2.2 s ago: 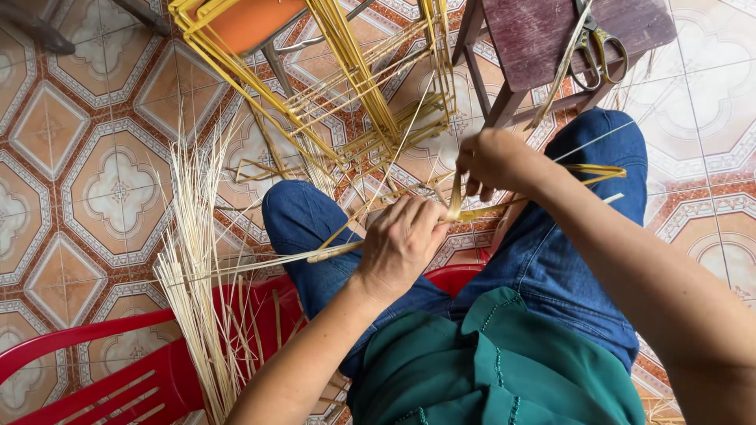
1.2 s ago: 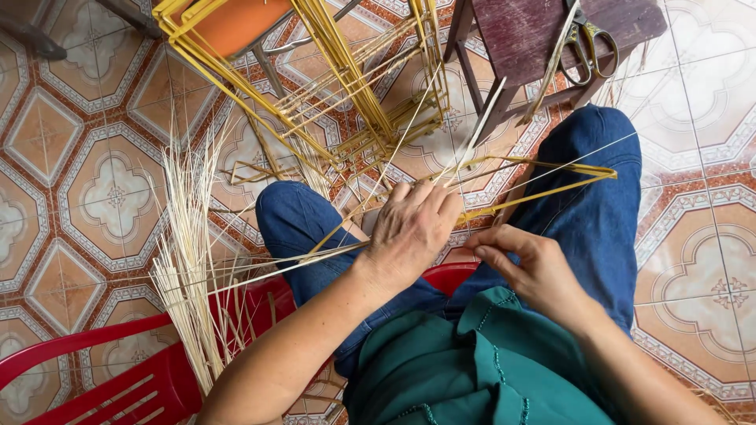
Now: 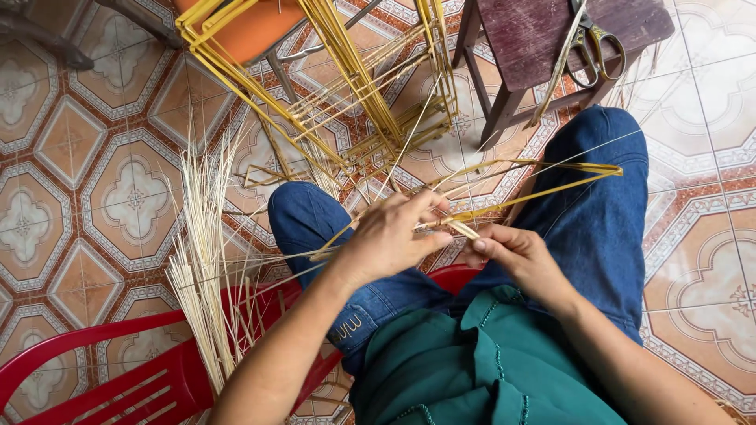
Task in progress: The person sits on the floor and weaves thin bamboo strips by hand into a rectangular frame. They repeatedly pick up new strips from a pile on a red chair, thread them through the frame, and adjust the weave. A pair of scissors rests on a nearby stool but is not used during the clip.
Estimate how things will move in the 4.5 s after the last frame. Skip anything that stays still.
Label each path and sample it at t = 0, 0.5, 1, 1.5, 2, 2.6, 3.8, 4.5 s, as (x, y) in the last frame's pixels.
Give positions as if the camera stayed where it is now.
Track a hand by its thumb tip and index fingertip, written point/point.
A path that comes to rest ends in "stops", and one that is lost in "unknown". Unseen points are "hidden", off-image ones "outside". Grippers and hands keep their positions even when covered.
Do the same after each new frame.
flat tan weaving strip: (465, 231) (541, 221) (508, 103) (478, 209) (508, 245) (472, 161) (512, 130) (501, 121)
left hand: (443, 232)/(436, 209) (440, 209)/(450, 210) (456, 214)/(452, 214) (457, 214)/(452, 215) (467, 224)/(464, 213) (466, 206)/(463, 206) (477, 207)/(483, 212) (447, 196)/(449, 201)
right hand: (479, 243)/(469, 250) (560, 223)/(534, 233) (683, 74)/(632, 79) (477, 245)/(479, 223) (524, 253)/(516, 262) (549, 161)/(536, 157) (478, 195)/(492, 187) (482, 175)/(489, 176)

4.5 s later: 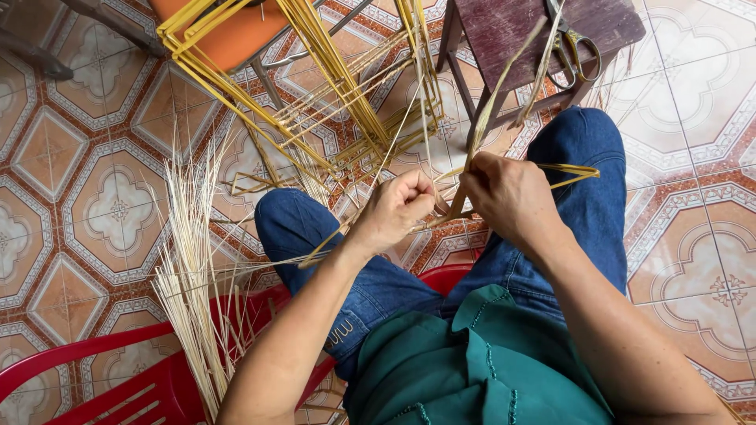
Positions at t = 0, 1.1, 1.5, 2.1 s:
flat tan weaving strip: (482, 124) (512, 234) (492, 129) (478, 222)
left hand: (433, 198)/(436, 203) (438, 203)/(442, 210) (468, 212)/(442, 210) (444, 204)/(433, 198)
right hand: (466, 176)/(473, 177) (524, 236)/(510, 245) (587, 138)/(554, 131) (493, 230)/(489, 228)

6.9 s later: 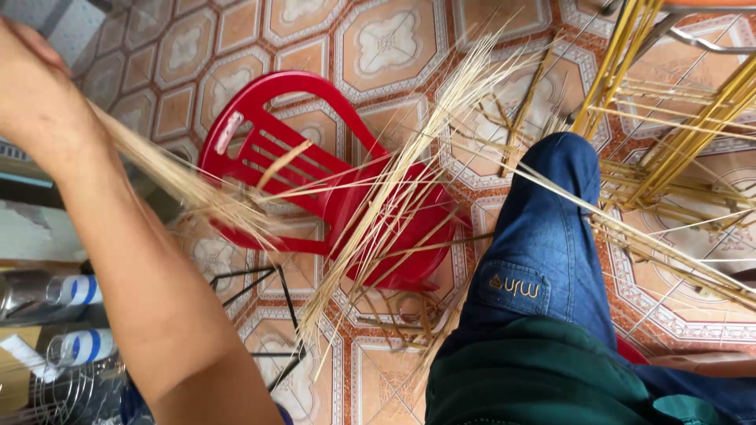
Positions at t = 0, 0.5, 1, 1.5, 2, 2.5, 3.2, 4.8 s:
yellow rectangular frame with partial weave: (667, 254) (667, 254) (667, 254) (667, 254) (709, 341) (705, 361) (682, 354) (711, 316)
thick bundle of pale bamboo strips: (136, 148) (267, 83) (503, 251) (658, 179) outside outside outside outside
loose bundle of pale bamboo strips: (390, 183) (390, 183) (390, 183) (390, 183) (390, 183) (390, 183) (390, 183) (371, 206)
left hand: (18, 25)/(49, 44) (268, 83)/(278, 60) (575, 271)/(590, 257) (544, 242)/(557, 195) outside outside outside (356, 222)/(349, 225)

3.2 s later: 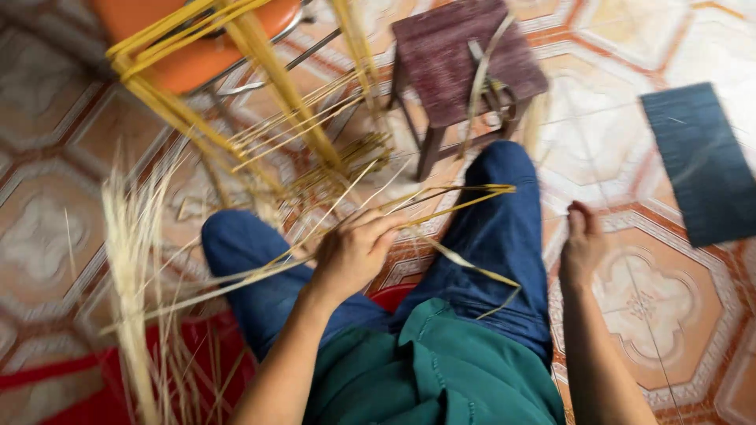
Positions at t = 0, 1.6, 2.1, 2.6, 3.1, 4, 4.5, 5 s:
yellow rectangular frame with partial weave: (396, 222) (401, 177) (401, 177) (401, 177) (401, 177) (401, 177) (401, 177) (400, 211)
flat tan weaving strip: (463, 262) hidden hidden hidden hidden hidden (444, 220) (460, 236)
loose bundle of pale bamboo strips: (130, 307) (129, 373) outside (109, 404) (129, 342) stops
single thin bamboo strip: hidden hidden hidden hidden (203, 357) outside (237, 289) (384, 208)
left hand: (390, 230)/(399, 219) (135, 398)/(134, 407) outside (140, 423)/outside (223, 339)/(222, 354) outside (196, 356)/(192, 325) (393, 216)/(410, 196)

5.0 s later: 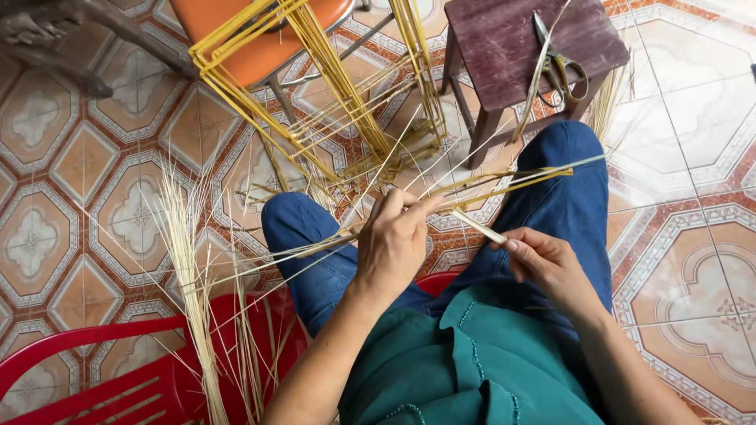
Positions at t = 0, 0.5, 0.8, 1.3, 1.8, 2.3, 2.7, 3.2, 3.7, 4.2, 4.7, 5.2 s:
flat tan weaving strip: (496, 237) (512, 238) (541, 234) (492, 135) (477, 222) (549, 183) (490, 128) (489, 221) (496, 230) (495, 232) (549, 207) (492, 158)
single thin bamboo strip: (413, 207) (416, 212) (414, 210) (412, 216) (409, 218) (416, 219) (418, 217) (427, 213) (438, 210) (446, 207) (446, 164) (461, 165)
left hand: (422, 215)/(440, 195) (422, 216)/(440, 201) (423, 217)/(442, 202) (451, 214)/(444, 207) (452, 208)/(445, 204) (469, 203)/(463, 197) (465, 193)/(458, 185) (464, 179)/(466, 178) (499, 176)/(491, 177) (508, 172)/(501, 181) (454, 163)/(458, 168) (475, 188)/(462, 185)
right hand: (511, 242)/(495, 247) (531, 241)/(512, 250) (574, 250)/(536, 238) (513, 136)/(493, 129) (516, 209)/(500, 210) (546, 178)/(519, 177) (498, 225)/(488, 212) (494, 224)/(487, 232) (500, 232)/(492, 241) (502, 235)/(492, 245) (558, 199)/(523, 198) (529, 208)/(512, 211)

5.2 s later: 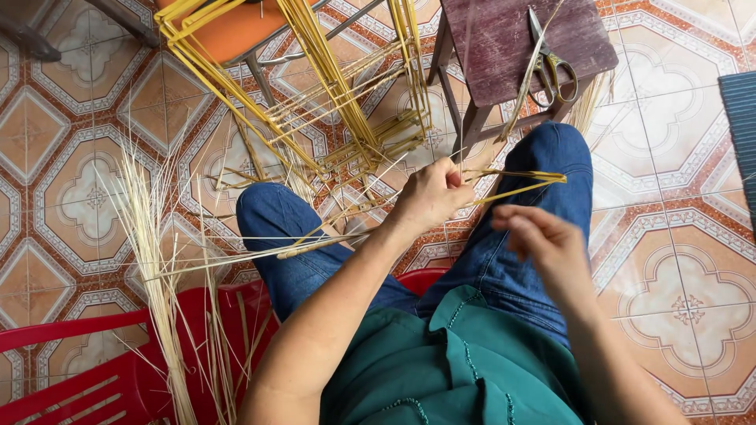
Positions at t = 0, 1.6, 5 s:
yellow rectangular frame with partial weave: (431, 205) (425, 207) (341, 232)
flat tan weaving strip: (487, 159) (500, 127) hidden
left hand: (469, 190)/(455, 186) (474, 193)/(466, 194) outside
right hand: (523, 212)/(505, 214) (610, 161)/(575, 176) unknown

